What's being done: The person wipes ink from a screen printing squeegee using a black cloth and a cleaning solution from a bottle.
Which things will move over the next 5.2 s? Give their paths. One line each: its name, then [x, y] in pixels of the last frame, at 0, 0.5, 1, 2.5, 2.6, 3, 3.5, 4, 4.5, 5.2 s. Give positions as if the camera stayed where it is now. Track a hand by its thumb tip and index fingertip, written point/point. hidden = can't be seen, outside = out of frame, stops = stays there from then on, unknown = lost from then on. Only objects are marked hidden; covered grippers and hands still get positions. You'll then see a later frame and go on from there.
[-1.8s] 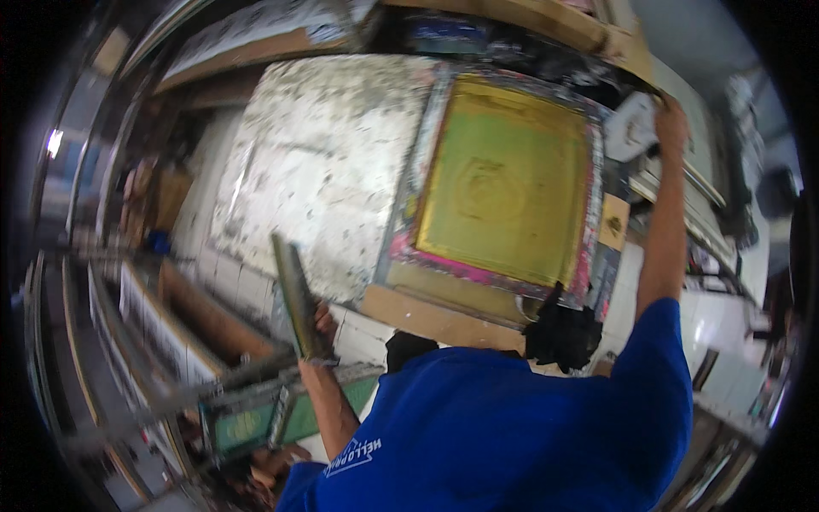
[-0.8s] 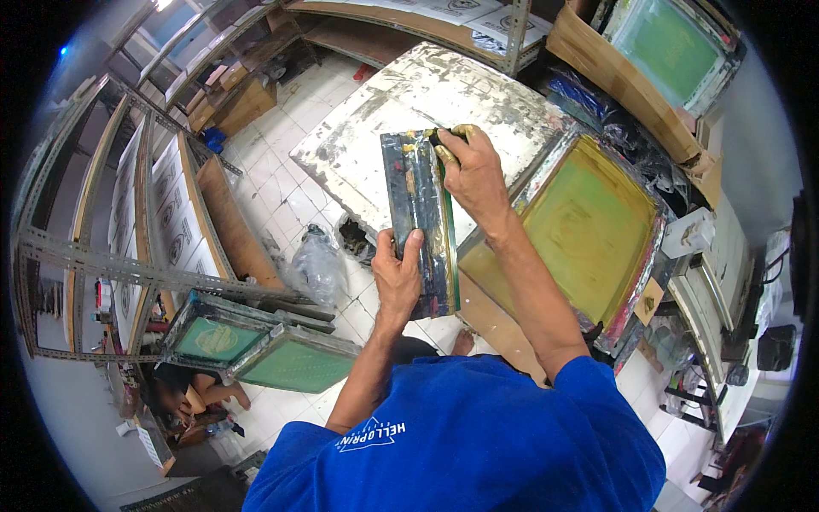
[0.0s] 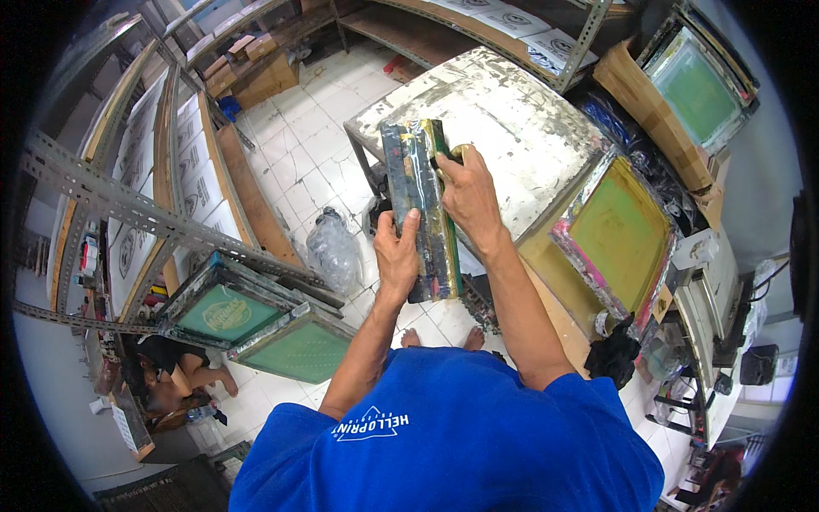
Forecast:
green-bladed squeegee: [422, 210] [425, 219] [425, 215] [370, 206] [375, 208] [363, 207] [344, 205] [370, 217] [381, 226] [401, 240]
small black cloth: [444, 160] [458, 132] [458, 134] [388, 189] [387, 178] [393, 206] [418, 237] [423, 243] [381, 261] [425, 198]
left hand: [411, 212]/[411, 218] [415, 222]/[409, 229] [417, 220]/[407, 225] [359, 207]/[365, 214] [363, 209]/[369, 215] [350, 208]/[359, 213] [326, 206]/[339, 211] [350, 210]/[368, 207] [387, 236]/[400, 227] [400, 235]/[429, 249]
right hand: [451, 175]/[440, 158] [468, 131]/[466, 123] [459, 145]/[456, 134] [396, 193]/[386, 185] [395, 183]/[386, 175] [403, 215]/[395, 207] [439, 239]/[432, 223] [415, 250]/[410, 233] [396, 264]/[384, 251] [440, 177]/[431, 168]

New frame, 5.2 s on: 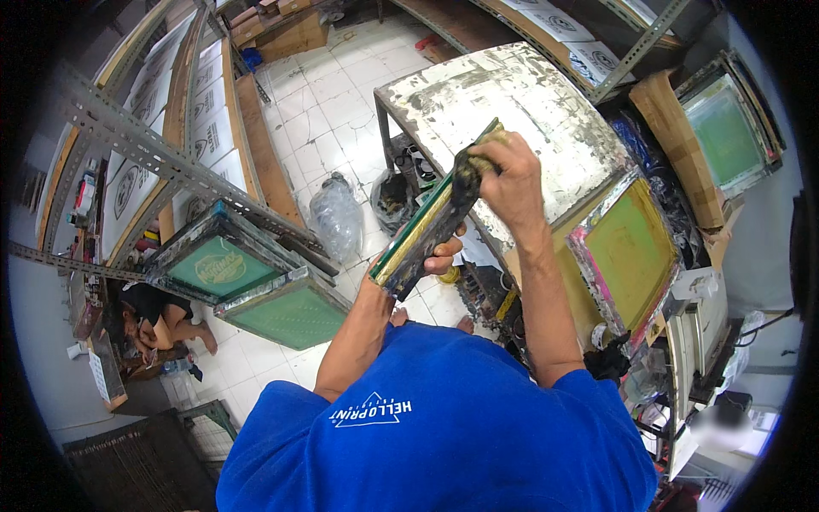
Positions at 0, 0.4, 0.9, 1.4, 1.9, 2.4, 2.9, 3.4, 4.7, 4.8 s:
green-bladed squeegee: [431, 218] [446, 216] [442, 217] [441, 220] [442, 219] [416, 190] [378, 186] [393, 185] [454, 215] [451, 212]
small black cloth: [466, 179] [505, 137] [499, 142] [493, 148] [493, 147] [429, 219] [436, 232] [421, 237] [523, 144] [524, 149]
left hand: [432, 213]/[458, 233] [442, 208]/[456, 236] [437, 203]/[449, 236] [436, 201]/[445, 229] [436, 205]/[440, 232] [403, 181]/[425, 195] [364, 178]/[387, 180] [378, 181]/[402, 181] [442, 204]/[442, 216] [439, 203]/[433, 214]
right hand: [484, 162]/[478, 151] [515, 130]/[507, 116] [500, 138]/[500, 126] [494, 144]/[488, 134] [494, 142]/[490, 133] [427, 212]/[418, 201] [429, 233]/[421, 213] [422, 229]/[420, 217] [525, 121]/[528, 116] [529, 124]/[531, 117]

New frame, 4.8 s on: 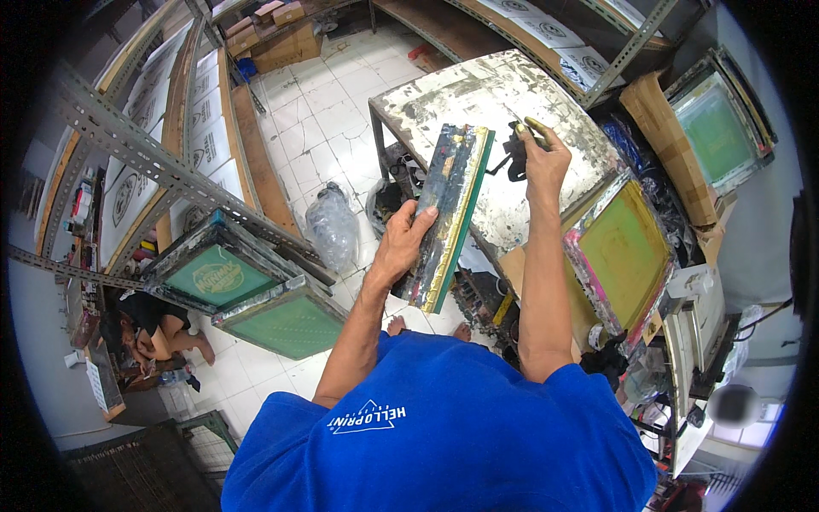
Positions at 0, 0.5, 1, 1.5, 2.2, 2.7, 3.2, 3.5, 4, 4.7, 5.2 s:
green-bladed squeegee: [445, 218] [449, 218] [448, 211] [428, 198] [386, 185] [359, 192] [366, 204] [366, 207] [370, 225] [363, 226] [376, 239]
small black cloth: [516, 154] [509, 157] [492, 164] [456, 175] [439, 214] [428, 238] [413, 232] [422, 229] [431, 221] [422, 212] [408, 204]
left hand: [434, 209]/[428, 220] [437, 209]/[432, 219] [440, 209]/[426, 214] [421, 195]/[412, 205] [373, 183]/[378, 195] [342, 188]/[351, 199] [348, 199]/[366, 199] [352, 199]/[370, 204] [368, 214]/[375, 224] [365, 221]/[378, 227] [378, 242]/[398, 244]
right hand: [520, 129]/[521, 122] [508, 134]/[511, 131] [494, 139]/[493, 142] [450, 159]/[450, 164] [422, 211]/[425, 215] [424, 229]/[427, 232] [403, 226]/[407, 219] [420, 216]/[421, 214] [425, 225]/[435, 196] [419, 210]/[424, 199] [405, 206]/[406, 195]

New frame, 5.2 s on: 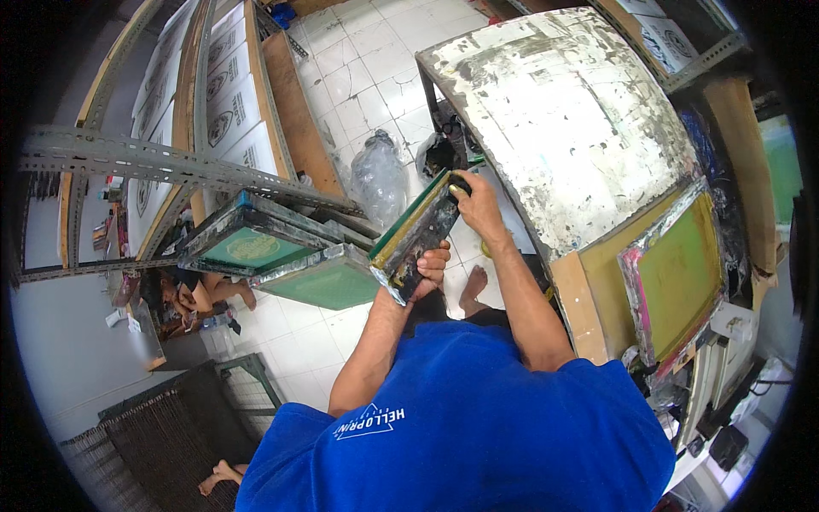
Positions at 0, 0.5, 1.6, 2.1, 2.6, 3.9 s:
green-bladed squeegee: [417, 234] [401, 226] [402, 217] [409, 219] [396, 212] [381, 258]
small black cloth: [458, 187] [431, 185] [444, 158] [421, 195] [393, 244] [464, 228]
left hand: [420, 236]/[441, 242] [405, 223]/[423, 229] [402, 217]/[426, 222] [411, 207]/[429, 214] [390, 223]/[406, 213] [373, 255]/[386, 266]
right hand: [455, 189]/[457, 175] [432, 188]/[427, 179] [442, 163]/[442, 152] [417, 197]/[414, 188] [391, 250]/[384, 241] [459, 225]/[463, 215]

